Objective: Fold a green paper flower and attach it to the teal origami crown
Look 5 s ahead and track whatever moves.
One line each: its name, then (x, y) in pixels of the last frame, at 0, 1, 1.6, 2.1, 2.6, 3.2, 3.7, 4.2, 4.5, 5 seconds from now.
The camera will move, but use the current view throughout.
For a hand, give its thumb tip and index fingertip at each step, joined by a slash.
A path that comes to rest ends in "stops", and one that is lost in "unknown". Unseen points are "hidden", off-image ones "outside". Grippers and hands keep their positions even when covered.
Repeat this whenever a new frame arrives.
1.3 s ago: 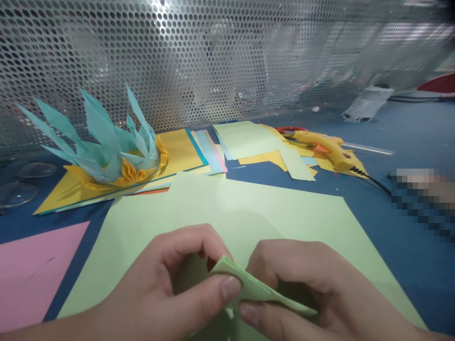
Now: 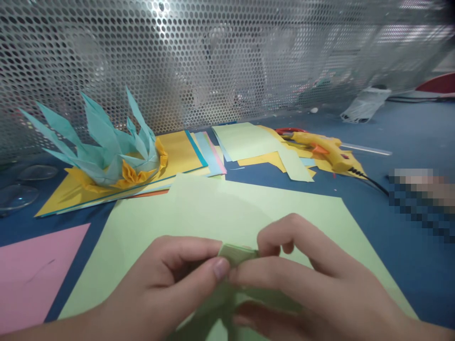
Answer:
folded light green paper: (236, 260) (230, 260) (230, 268) (220, 257) (221, 251) (222, 251) (222, 252) (222, 254) (222, 256) (226, 244)
left hand: (237, 262)/(259, 289) (231, 265)/(248, 256) (227, 253)/(242, 246) (240, 289)/(237, 220) (235, 266)/(240, 224) (238, 263)/(243, 228) (238, 263)/(240, 224) (233, 265)/(243, 231) (231, 273)/(245, 235) (230, 265)/(229, 209)
right hand: (244, 294)/(232, 287) (259, 274)/(234, 290) (249, 281)/(236, 287) (251, 260)/(254, 277) (241, 257)/(253, 266) (243, 262)/(257, 268) (243, 265)/(254, 269) (241, 267)/(255, 276) (242, 269)/(267, 256) (239, 267)/(243, 242)

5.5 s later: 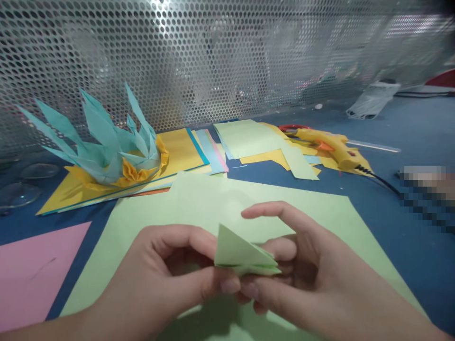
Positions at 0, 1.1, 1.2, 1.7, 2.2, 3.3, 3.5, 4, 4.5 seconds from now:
folded light green paper: (240, 256) (258, 279) (249, 266) (257, 266) (245, 254) (237, 273) (238, 278) (241, 277) (236, 261)
left hand: (249, 289)/(239, 276) (243, 287)/(225, 297) (243, 282)/(216, 297) (249, 292)/(232, 289) (231, 271)/(220, 273) (232, 274)/(228, 293) (227, 272)/(220, 293) (235, 267)/(231, 292) (235, 260)/(225, 271)
right hand: (242, 290)/(238, 224) (244, 281)/(220, 306) (241, 282)/(235, 317) (231, 277)/(238, 293) (256, 260)/(259, 255) (252, 302)/(233, 311) (245, 277)/(220, 250) (246, 280)/(218, 263) (244, 264)/(224, 261)

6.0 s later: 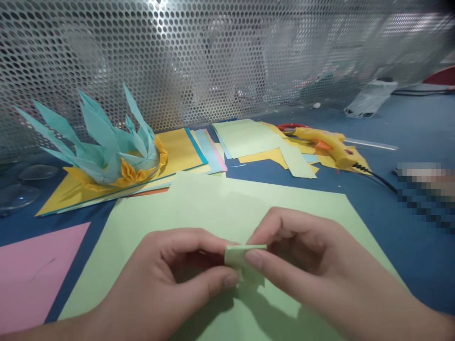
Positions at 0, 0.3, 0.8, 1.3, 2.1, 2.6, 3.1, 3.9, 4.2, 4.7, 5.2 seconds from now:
folded light green paper: (242, 259) (244, 261) (246, 279) (237, 273) (232, 281) (235, 267) (234, 268) (230, 284) (235, 284) (236, 246) (239, 252)
left hand: (238, 273)/(248, 269) (236, 269)/(242, 284) (234, 280)/(236, 299) (237, 266)/(231, 270) (232, 268)/(225, 282) (240, 268)/(226, 287) (249, 300)/(232, 297) (239, 296)/(228, 316) (254, 304)/(230, 314) (232, 246)/(233, 278) (237, 274)/(230, 290)
right hand: (240, 255)/(252, 265) (245, 260)/(243, 266) (245, 257)/(248, 278) (240, 265)/(234, 261) (240, 296)/(231, 285) (239, 272)/(253, 289) (239, 264)/(258, 289) (238, 282)/(263, 300) (239, 282)/(259, 295) (240, 244)/(250, 256) (234, 268)/(241, 267)

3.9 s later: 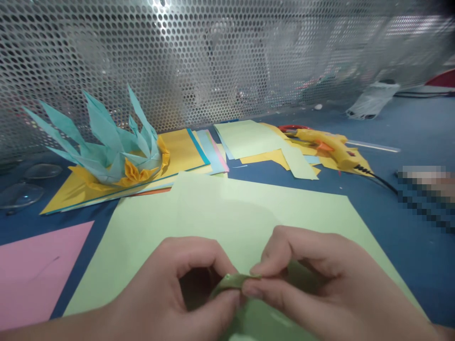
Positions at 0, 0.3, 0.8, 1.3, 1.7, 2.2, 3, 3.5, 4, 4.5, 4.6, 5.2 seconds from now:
folded light green paper: (233, 283) (238, 283) (239, 245) (242, 251) (245, 256) (252, 264) (239, 245) (234, 242) (234, 242) (230, 247) stops
left hand: (242, 295)/(230, 315) (257, 304)/(233, 313) (235, 245)/(236, 278) (240, 273)/(233, 289) (247, 279)/(220, 310) (236, 269)/(231, 296) (242, 259)/(223, 275) (237, 240)/(234, 262) (240, 245)/(231, 265) (242, 256)/(231, 263) (241, 258)/(231, 265) (240, 283)/(236, 268)
right hand: (241, 281)/(266, 299) (242, 282)/(262, 294) (243, 244)/(252, 256) (237, 267)/(244, 266) (241, 259)/(253, 286) (249, 270)/(254, 285) (246, 259)/(238, 217) (250, 243)/(250, 239) (251, 238)/(258, 237) (246, 246)/(251, 244) (247, 243)/(251, 241) (247, 240)/(252, 238)

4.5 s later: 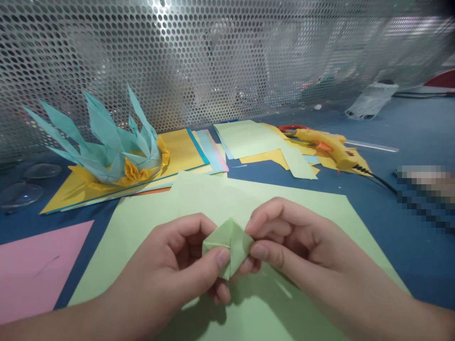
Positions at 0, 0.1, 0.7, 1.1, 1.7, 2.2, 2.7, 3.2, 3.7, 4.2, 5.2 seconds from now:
folded light green paper: (229, 245) (229, 245) (228, 245) (227, 256) (225, 254) (229, 261) (222, 264) (226, 254) (232, 274) (238, 277) (239, 280)
left hand: (240, 254)/(230, 262) (240, 256)/(230, 263) (238, 281)/(235, 266) (230, 281)/(222, 270) (231, 281)/(227, 273) (238, 290)/(235, 288) (234, 278)/(225, 284) (249, 283)/(246, 254) (258, 309)/(240, 316) (232, 258)/(250, 277) (246, 303)/(215, 335)
right hand: (245, 244)/(249, 242) (246, 242)/(250, 239) (245, 239)/(251, 236) (246, 246)/(246, 247) (248, 252)/(243, 254) (239, 271)/(243, 264) (231, 273)/(246, 296) (241, 257)/(257, 287) (241, 286)/(271, 309) (242, 274)/(263, 302) (236, 307)/(273, 326)

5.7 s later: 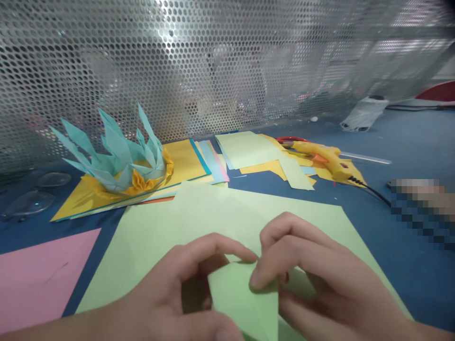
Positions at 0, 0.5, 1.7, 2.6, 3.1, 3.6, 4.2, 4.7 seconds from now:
folded light green paper: (244, 297) (233, 257) (228, 269) (228, 268) (221, 298) (224, 314) (228, 284) (227, 275)
left hand: outside/(254, 264) (232, 257)/(228, 227) (233, 277)/(227, 278) (240, 266)/(218, 286) (229, 299)/(208, 313) (243, 315)/outside (239, 302)/(210, 315) (239, 284)/(218, 310)
right hand: (280, 276)/(260, 295) (258, 265)/(227, 243) (243, 282)/(232, 254) (242, 283)/(244, 289) (240, 309)/(240, 320) (252, 309)/(248, 318) (239, 289)/(253, 306) (243, 276)/(269, 302)

